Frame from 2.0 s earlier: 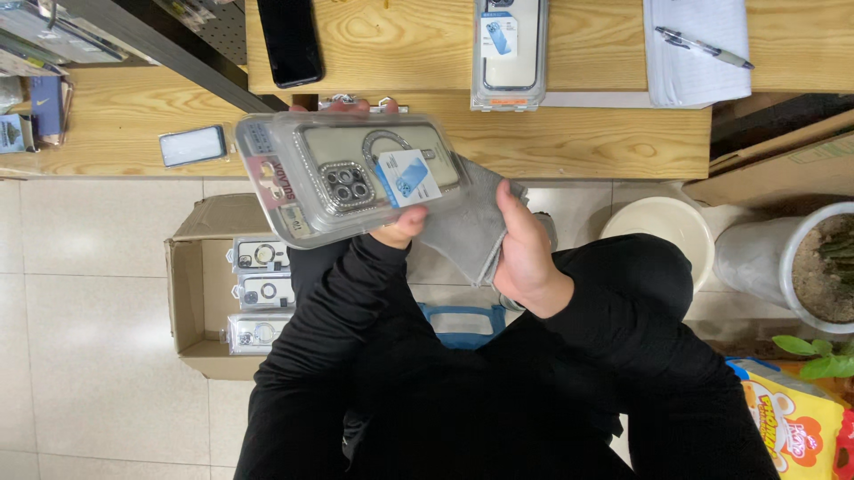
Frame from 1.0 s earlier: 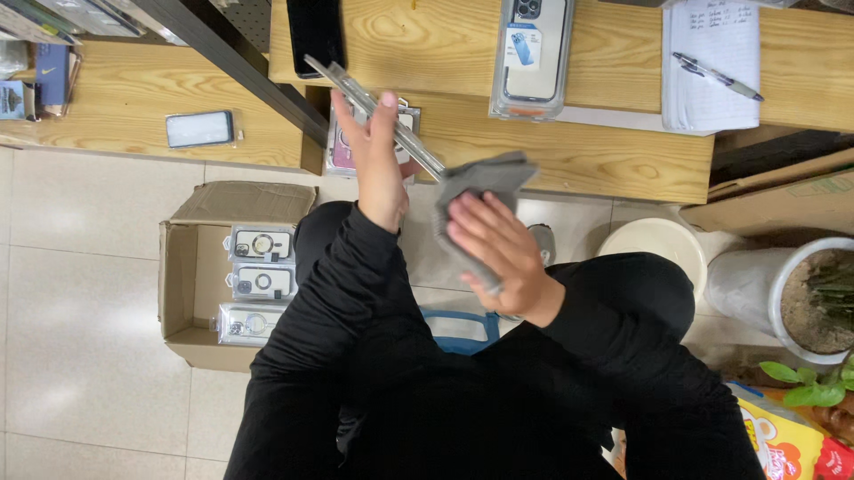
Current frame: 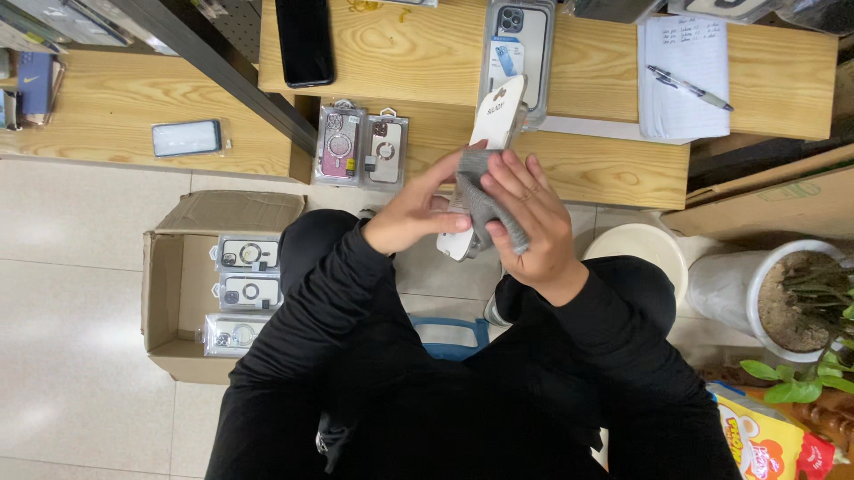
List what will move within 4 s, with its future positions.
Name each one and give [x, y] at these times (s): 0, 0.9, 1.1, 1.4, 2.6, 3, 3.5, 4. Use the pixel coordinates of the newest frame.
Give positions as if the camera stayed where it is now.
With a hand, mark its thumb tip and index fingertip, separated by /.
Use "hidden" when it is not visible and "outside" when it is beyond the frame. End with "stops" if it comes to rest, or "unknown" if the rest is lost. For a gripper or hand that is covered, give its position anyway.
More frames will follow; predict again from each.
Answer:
packaged silver rhinestone phone case: [480, 167] [469, 167] [472, 170] [480, 182] [494, 227] [490, 229] [474, 186] [480, 218]
gray cleaning cloth: [486, 197] [469, 190] [474, 186] [497, 166] [529, 176] [527, 184] [545, 162] [514, 164]
left hand: [476, 232]/[485, 152] [479, 205]/[475, 149] [469, 197]/[476, 178] [482, 235]/[479, 160] [507, 284]/[506, 202] [504, 272]/[505, 190] [485, 235]/[458, 133] [471, 266]/[485, 158]
right hand: [486, 233]/[482, 183] [474, 265]/[462, 221] [488, 248]/[463, 206] [501, 218]/[481, 178] [545, 183]/[502, 163] [545, 189]/[495, 170] [575, 208]/[545, 179] [530, 203]/[503, 163]

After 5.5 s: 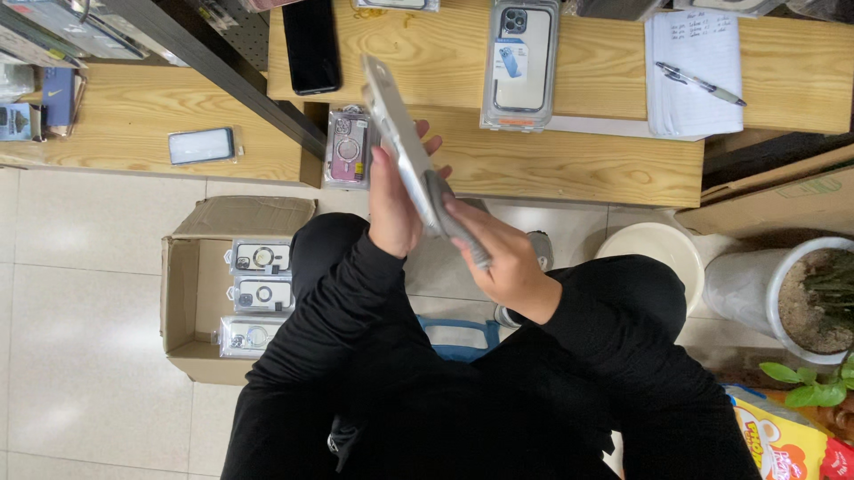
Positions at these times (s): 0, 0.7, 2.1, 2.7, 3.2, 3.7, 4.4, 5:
packaged silver rhinestone phone case: [404, 147] [432, 164] [458, 198] [480, 217] [475, 221] [439, 178] [371, 140] [449, 189]
gray cleaning cloth: [451, 216] [441, 216] [461, 196] [544, 149] [497, 169] [438, 240] [485, 216] [478, 170]
left hand: [374, 154]/[409, 125] [380, 154]/[445, 139] [418, 160]/[460, 180] [451, 172]/[499, 204] [438, 199]/[474, 185] [398, 146]/[446, 159] [331, 123]/[389, 104] [395, 177]/[437, 174]
right hand: [459, 239]/[446, 204] [421, 305]/[397, 249] [429, 274]/[419, 215] [587, 147]/[555, 147] [465, 231]/[462, 159] [418, 310]/[392, 261] [528, 199]/[510, 193] [466, 227]/[472, 165]

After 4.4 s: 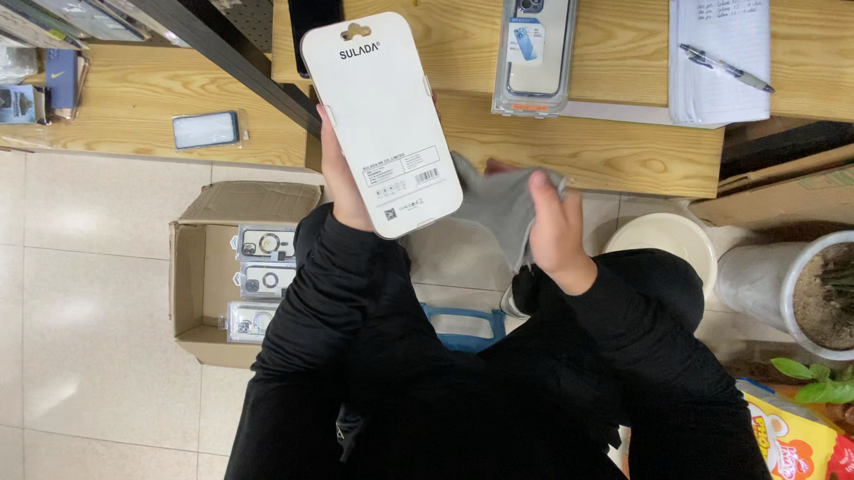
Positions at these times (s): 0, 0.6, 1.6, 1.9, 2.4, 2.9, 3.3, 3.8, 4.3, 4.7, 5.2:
packaged silver rhinestone phone case: [382, 127] [461, 179] [448, 159] [481, 211] [505, 227] [477, 182] [463, 153] [441, 76] [499, 87] [495, 67] [491, 59]
gray cleaning cloth: [496, 207] [492, 159] [445, 205] [507, 162] [552, 142] [570, 148] [525, 198] [502, 222] [517, 218] stops
left hand: [340, 108]/[401, 88] [406, 166]/[449, 162] [406, 142]/[460, 140] [469, 168]/[498, 189] [496, 203]/[508, 156] [464, 233]/[437, 118] [482, 207]/[402, 105] [477, 72]/[373, 24] [434, 102]/[441, 55] [440, 96]/[442, 46] [434, 79]/[448, 39]
right hand: [542, 189]/[523, 182] [478, 218]/[487, 154] [434, 286]/[416, 220] [469, 234]/[477, 163] [591, 115]/[565, 104] [640, 123]/[596, 118] [577, 159]/[551, 166] [505, 189]/[484, 196] [509, 168]/[503, 168] [511, 174]/[505, 174] [510, 178]/[503, 179]

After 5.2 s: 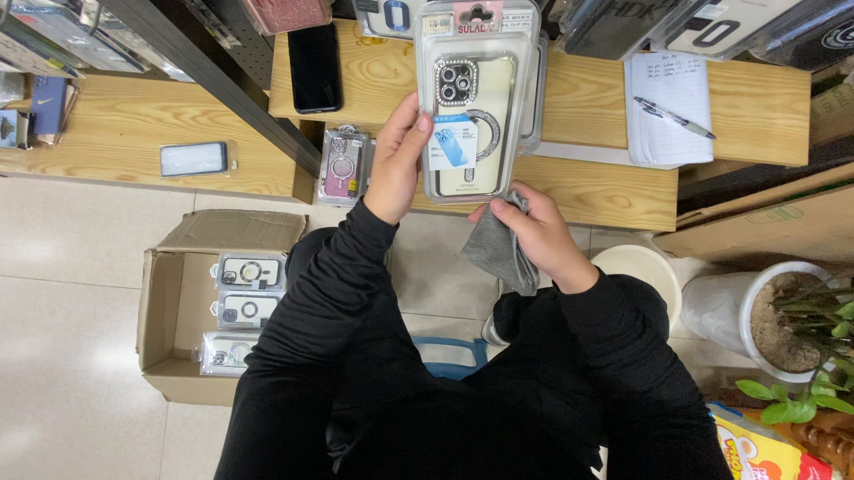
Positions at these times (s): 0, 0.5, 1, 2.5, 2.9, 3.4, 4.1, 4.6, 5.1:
packaged silver rhinestone phone case: [475, 104] [470, 106] [454, 117] [494, 165] [422, 113] [435, 125] [475, 153] [494, 105] [517, 91]
gray cleaning cloth: [500, 245] [501, 247] [501, 254] [493, 189] [437, 250] [438, 269] [538, 205] [549, 195] [506, 223]
left hand: [425, 119]/[437, 85] [421, 117]/[433, 83] [410, 119]/[476, 104] [458, 155]/[509, 159] [372, 121]/[439, 87] [374, 128]/[454, 99] [442, 133]/[495, 134] [486, 87]/[455, 78] [506, 71]/[487, 55]
right hand: [492, 208]/[485, 208] [488, 213]/[479, 212] [489, 212]/[474, 223] [459, 261]/[458, 195] [445, 319]/[416, 271] [444, 286]/[438, 279] [540, 196]/[560, 226] [557, 179]/[575, 219] [508, 213]/[538, 247]

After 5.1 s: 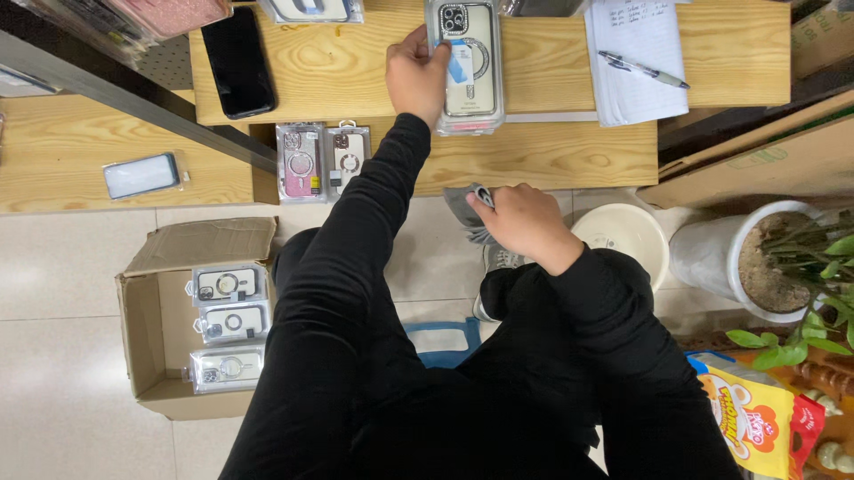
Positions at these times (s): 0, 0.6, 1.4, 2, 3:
gray cleaning cloth: [470, 211] [496, 191] [493, 196] [507, 189] [492, 231]
packaged rose-gold-edged phone case: [348, 160] [348, 160] [348, 165] [374, 177] [461, 161]
left hand: [447, 41]/[425, 23] [437, 38]/[409, 26] [354, 201]/[355, 219] [393, 204]/[390, 205] [448, 262]/[409, 210]
right hand: [470, 201]/[507, 232] [501, 176]/[536, 213] [493, 186]/[521, 212] [502, 177]/[527, 191] [514, 196]/[495, 201]

